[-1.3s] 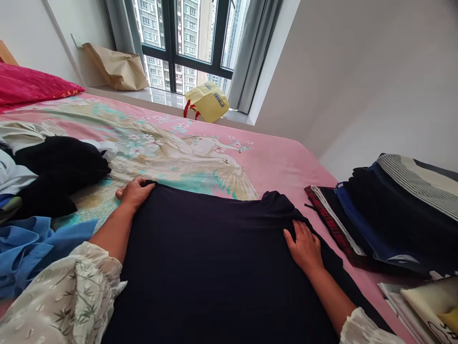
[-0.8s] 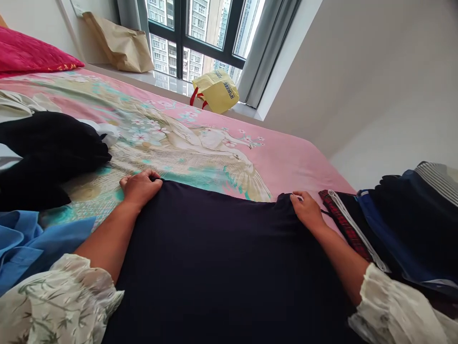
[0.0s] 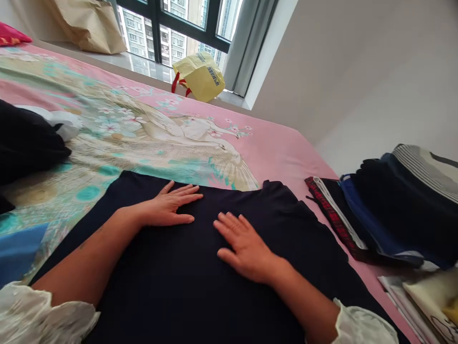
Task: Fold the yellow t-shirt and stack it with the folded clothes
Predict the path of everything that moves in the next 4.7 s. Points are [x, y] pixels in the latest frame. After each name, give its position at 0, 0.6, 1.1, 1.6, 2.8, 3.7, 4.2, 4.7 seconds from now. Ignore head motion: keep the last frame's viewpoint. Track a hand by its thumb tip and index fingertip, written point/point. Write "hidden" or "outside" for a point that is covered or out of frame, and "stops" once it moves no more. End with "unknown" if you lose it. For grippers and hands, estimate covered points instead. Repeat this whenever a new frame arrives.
dark navy long-sleeve shirt: [197, 272] [220, 267] [253, 261] [270, 247] [281, 259] [271, 253] [259, 254] [278, 256]
left hand: [194, 220]/[204, 200] [195, 204]/[198, 182] [260, 175]/[252, 173] [290, 173]/[288, 172] [318, 195]/[310, 186] [292, 163]/[281, 164] [285, 177]/[278, 172] unknown
right hand: [221, 252]/[216, 224] [317, 236]/[321, 223] [304, 247]/[297, 224] [307, 240]/[303, 220] [318, 232]/[324, 220] [317, 231]/[323, 219] unknown

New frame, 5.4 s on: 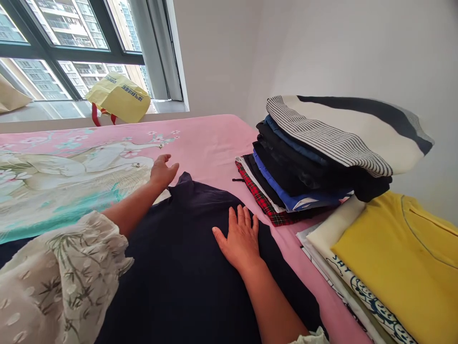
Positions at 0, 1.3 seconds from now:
dark navy long-sleeve shirt: [165, 282] [144, 296]
left hand: [182, 166]/[179, 159] [214, 217]/[214, 201]

